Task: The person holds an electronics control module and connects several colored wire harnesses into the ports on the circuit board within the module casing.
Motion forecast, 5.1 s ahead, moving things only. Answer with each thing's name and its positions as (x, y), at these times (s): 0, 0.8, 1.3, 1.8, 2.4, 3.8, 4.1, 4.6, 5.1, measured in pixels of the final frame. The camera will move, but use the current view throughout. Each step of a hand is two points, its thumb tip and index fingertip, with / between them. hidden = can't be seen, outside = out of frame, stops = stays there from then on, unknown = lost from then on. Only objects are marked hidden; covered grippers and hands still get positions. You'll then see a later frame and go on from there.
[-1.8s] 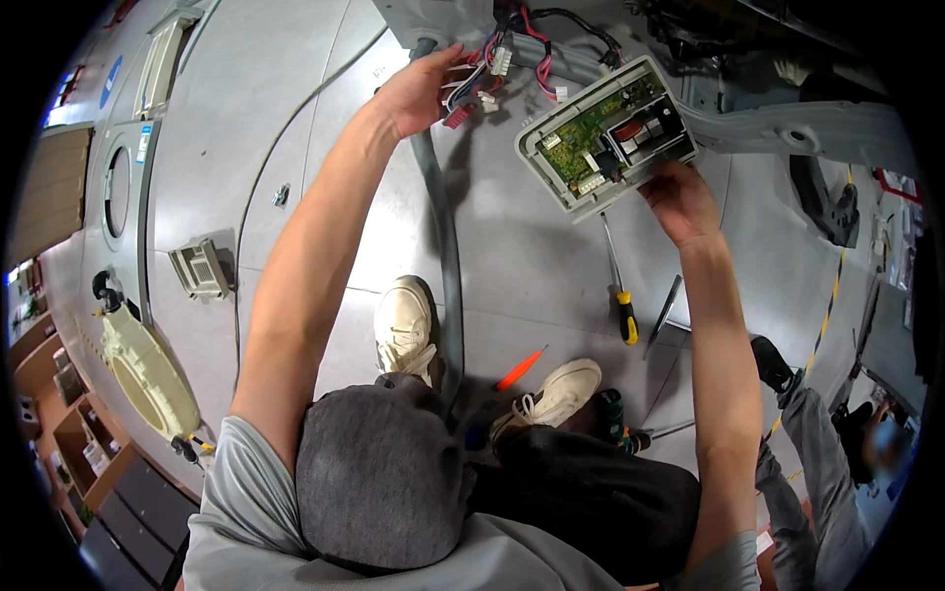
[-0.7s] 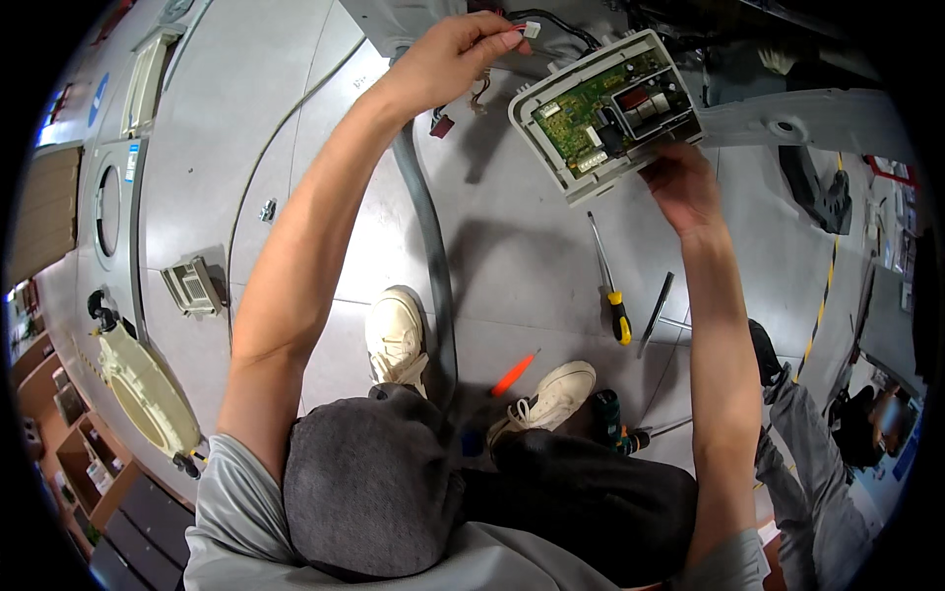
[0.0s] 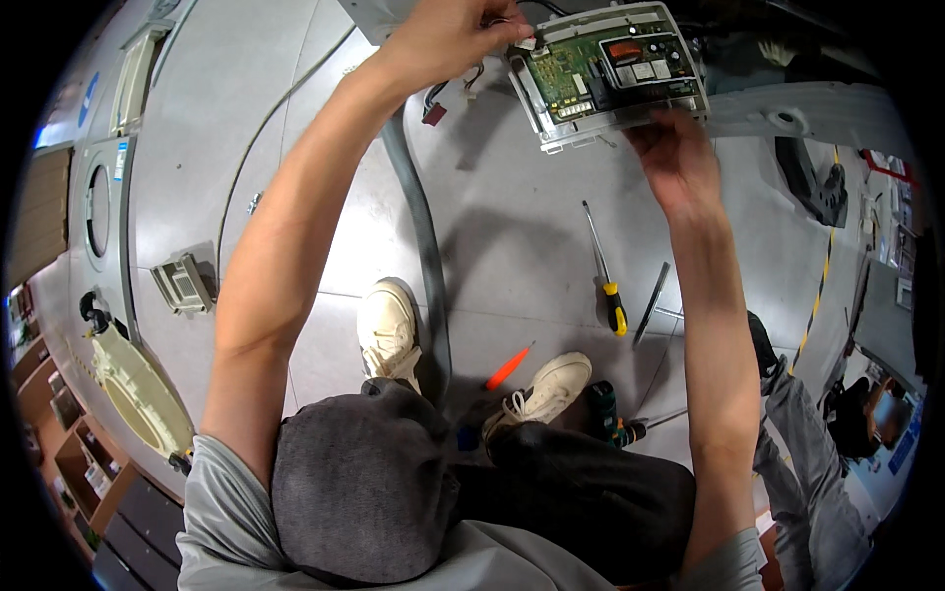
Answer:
control module with green circuit board: (607, 75) (607, 67) (612, 60) (617, 74) (616, 75) (606, 82) (616, 99) (604, 101) (589, 94)
red wire harness with white plug: (524, 41) (529, 39) (530, 44) (537, 53) (531, 56) (536, 69) stops
left hand: (527, 28)/(513, 33) (526, 32)/(511, 32) (523, 33)/(508, 35) (517, 59)/(518, 36) (528, 66)/(538, 27) (480, 6)/(481, 2) (433, 40)/(424, 40) (482, 88)/(458, 88) (476, 57)/(451, 31)
right hand: (658, 112)/(656, 89) (656, 96)/(652, 79) (659, 96)/(651, 80) (654, 120)/(662, 92) (647, 125)/(654, 78) (651, 125)/(646, 99) (655, 143)/(652, 120) (647, 144)/(648, 121) (634, 136)/(635, 118)

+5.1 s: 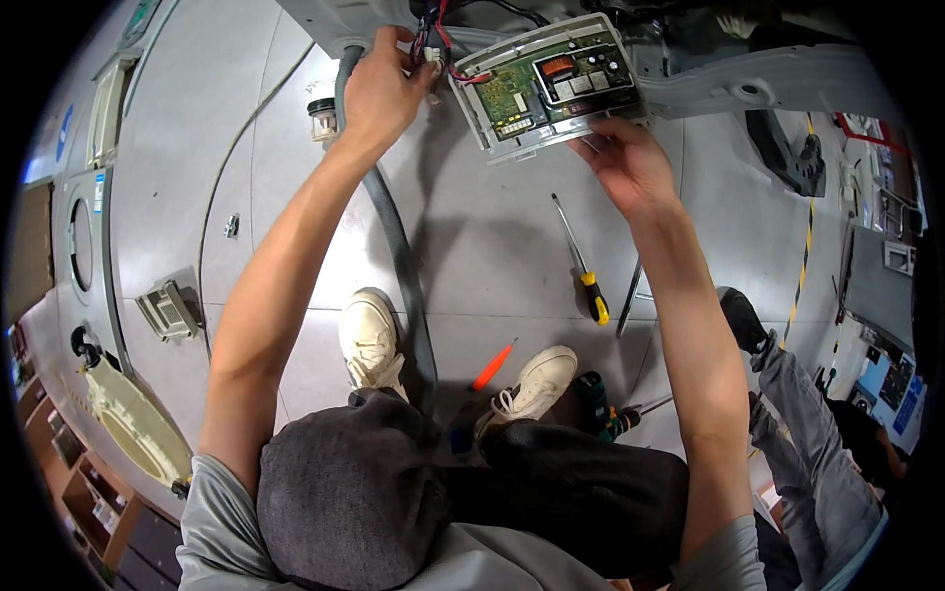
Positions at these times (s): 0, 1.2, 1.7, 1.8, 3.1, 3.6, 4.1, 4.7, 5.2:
control module with green circuit board: (548, 87) (519, 79) (513, 80) (513, 82) (503, 77) stops
blue wire harness with maroon plug: (398, 122) (398, 122) (395, 115) (398, 131) (501, 62) (494, 86) (500, 68) (513, 73) (517, 74)
left hand: (433, 61)/(407, 39) (418, 40)/(434, 30) (401, 110)/(400, 109) (405, 114)/(404, 122) (500, 71)/(466, 62) (479, 83)/(484, 70) (478, 69)/(478, 56) (508, 66)/(513, 60) (514, 63)/(529, 50)
right hand: (597, 125)/(597, 107) (563, 84)/(558, 71) (566, 91)/(564, 77) (563, 94)/(562, 78) (529, 85)/(528, 68) (541, 82)/(539, 67) stops

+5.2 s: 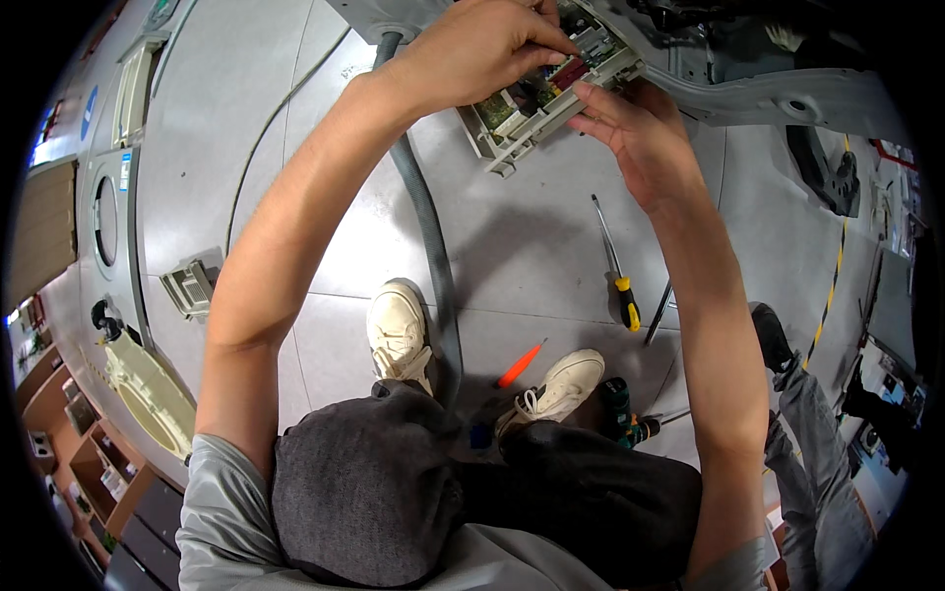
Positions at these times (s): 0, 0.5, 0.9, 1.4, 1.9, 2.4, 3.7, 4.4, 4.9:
control module with green circuit board: (546, 78) (549, 78) (552, 77) (558, 56) (577, 51) (614, 43) (606, 65) (599, 42) (587, 61)
blue wire harness with maroon plug: (567, 71) (566, 70) (559, 66) (447, 11) outside (506, 66) (485, 72) (544, 44) (542, 78)
left hand: (562, 59)/(578, 46) (547, 57)/(546, 34) (536, 72)/(534, 46) outside/(449, 3) (375, 1)/(400, 4) (502, 91)/(480, 56) (478, 75)/(481, 54) (543, 69)/(547, 30) (523, 84)/(538, 63)
right hand: (586, 82)/(584, 58) (589, 83)/(585, 60) (589, 82)/(587, 62) (613, 79)/(610, 59) (635, 84)/(634, 68) (661, 84)/(663, 64) (672, 107)/(654, 88) (629, 93)/(615, 70) (598, 110)/(600, 83)

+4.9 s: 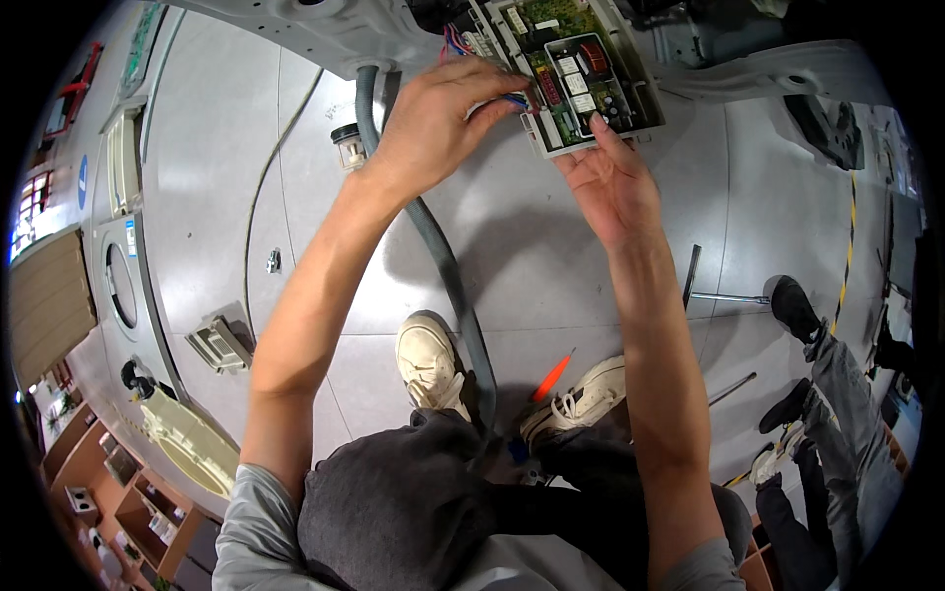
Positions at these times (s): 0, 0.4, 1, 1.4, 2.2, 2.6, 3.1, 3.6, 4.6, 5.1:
control module with green circuit board: (573, 68) (569, 70) (570, 69) (564, 69) (569, 72) (566, 66) (591, 47) (600, 45) (584, 63) (586, 64)
blue wire harness with maroon plug: (530, 100) (543, 94) (548, 95) (550, 94) (551, 102) (541, 94) (556, 106) stops
pink wire harness with small white plug: hidden hidden hidden hidden hidden hidden (531, 85) (442, 152) (493, 118) (493, 118)
left hand: (511, 106)/(522, 82) (515, 92)/(531, 74) (525, 91)/(546, 77) (509, 109)/(549, 88) (487, 126)/(554, 101) (516, 135)/(543, 94) (514, 66)/(523, 67) (467, 107)/(490, 118) (482, 32)/(475, 41) (491, 38)/(487, 45)
right hand: (594, 120)/(590, 88) (596, 119)/(581, 89) (604, 118)/(583, 88) (599, 120)/(582, 91) (596, 123)/(584, 92) (602, 125)/(590, 92) (643, 99)/(617, 77) (666, 92)/(638, 70) (605, 135)/(599, 94) (609, 136)/(606, 95)

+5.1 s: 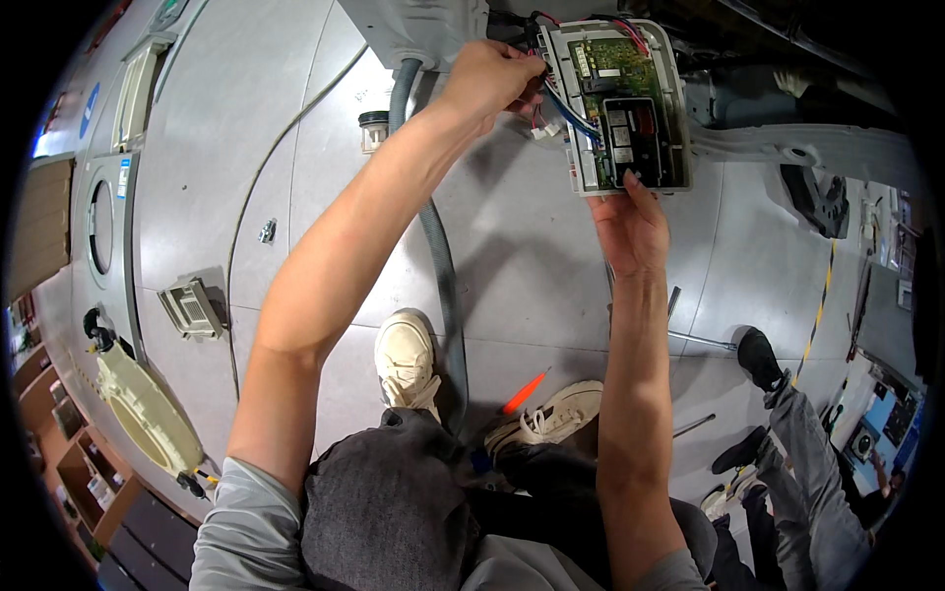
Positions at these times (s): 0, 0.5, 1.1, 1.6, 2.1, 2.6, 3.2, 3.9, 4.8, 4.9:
multicolored wire harness with wide white plug: (543, 71) (533, 69) (545, 66) (544, 56) (570, 50) (570, 63) (556, 57) stops
left hand: (544, 63)/(537, 68) (515, 54)/(519, 61) (535, 71)/(540, 55) (539, 61)/(535, 47) (572, 54)/(566, 42) (569, 61)/(570, 42) (547, 66)/(541, 49) (558, 71)/(557, 52) stops

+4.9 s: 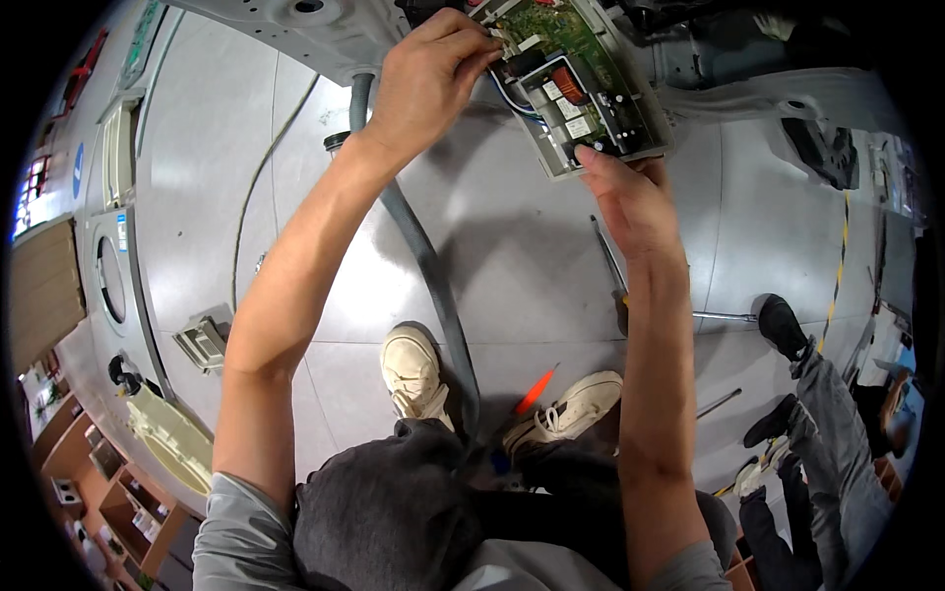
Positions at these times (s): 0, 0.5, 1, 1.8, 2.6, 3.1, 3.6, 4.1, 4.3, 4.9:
multicolored wire harness with wide white plug: (501, 44) (504, 36) (542, 1) hidden hidden hidden hidden hidden hidden hidden
pink wire harness with small white plug: hidden hidden hidden (504, 85) (531, 129) (510, 135) (488, 164) (482, 133) (463, 144) (487, 122)
left hand: (499, 54)/(502, 40) (498, 47)/(503, 34) outside (510, 81)/(494, 54) (463, 106)/(475, 107) (491, 101)/(495, 108) (482, 122)/(495, 141) (481, 91)/(513, 106) (476, 93)/(513, 108) (482, 88)/(486, 82)
right hand: (585, 153)/(601, 101) (583, 148)/(596, 101) (577, 151)/(584, 110) (618, 142)/(616, 110) (605, 145)/(598, 110) (602, 146)/(592, 108) (600, 147)/(592, 108) stops

